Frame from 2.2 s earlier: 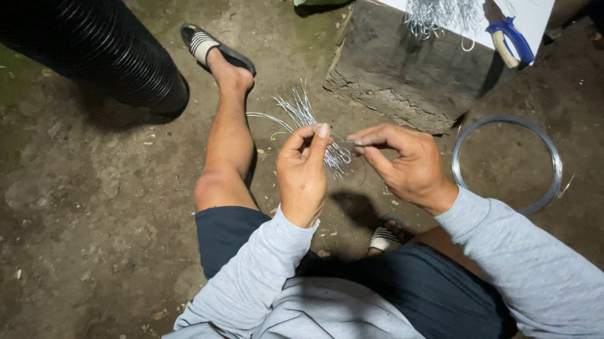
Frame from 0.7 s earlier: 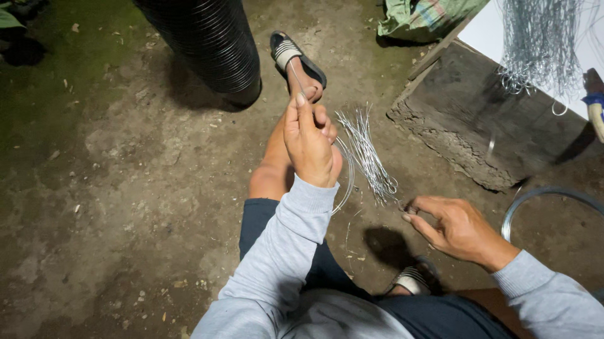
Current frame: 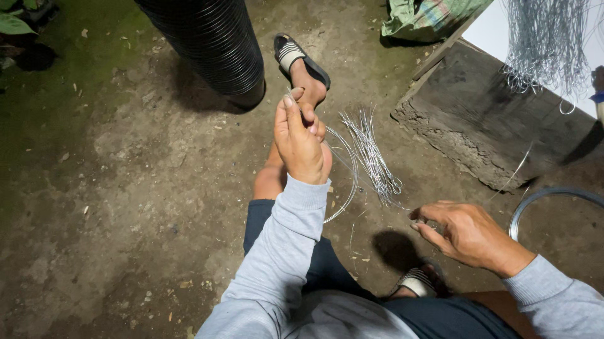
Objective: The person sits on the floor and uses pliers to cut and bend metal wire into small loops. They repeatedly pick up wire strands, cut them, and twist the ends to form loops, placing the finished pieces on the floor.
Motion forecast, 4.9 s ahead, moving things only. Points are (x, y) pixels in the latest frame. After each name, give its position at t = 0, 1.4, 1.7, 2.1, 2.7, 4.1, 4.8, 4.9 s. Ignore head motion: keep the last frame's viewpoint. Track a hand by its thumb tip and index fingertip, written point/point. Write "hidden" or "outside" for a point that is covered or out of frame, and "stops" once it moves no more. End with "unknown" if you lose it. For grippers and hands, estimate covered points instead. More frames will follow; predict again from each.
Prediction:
thin silver wire strand: (363, 184) (379, 181) (386, 179) (427, 209) (437, 226) (446, 227) (430, 191) (431, 186)
left hand: (286, 99)/(300, 92) (275, 98)/(286, 97) (301, 134)/(320, 123) (424, 223)/(429, 206) (421, 232)/(432, 224) (436, 230)/(439, 223) (413, 198)/(417, 192) (415, 194)/(418, 188)
right hand: (419, 230)/(418, 216) (424, 205)/(420, 199) (438, 204)/(432, 200) (441, 213)/(434, 212) (450, 230)/(446, 234) (458, 226)/(450, 232) (445, 199)/(454, 193) (444, 196)/(449, 189)

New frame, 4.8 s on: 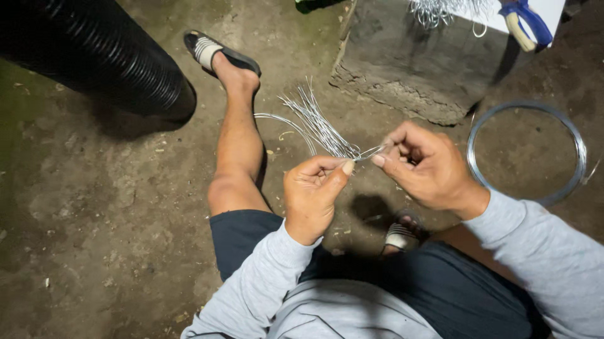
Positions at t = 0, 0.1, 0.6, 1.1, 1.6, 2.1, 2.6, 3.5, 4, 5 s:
thin silver wire strand: (362, 157) (361, 152) (359, 156) (366, 182) (355, 167) (365, 181) (356, 172) (360, 184) (358, 173) (353, 170)
left hand: (349, 169)/(351, 162) (348, 165)/(350, 158) (354, 160)/(353, 152) (354, 190)/(355, 185) (347, 166)/(347, 161) (352, 187)/(355, 181) (345, 177)/(346, 173) (351, 192)/(350, 189) (349, 180)/(346, 178) (346, 178)/(346, 174)
right hand: (378, 161)/(384, 152) (375, 159)/(378, 151) (367, 176)/(364, 164) (374, 168)/(364, 165) (367, 181)/(359, 175) (381, 172)/(375, 168) (366, 184)/(356, 182) (360, 182)/(350, 187) (373, 191)/(363, 190) (365, 189)/(357, 194)

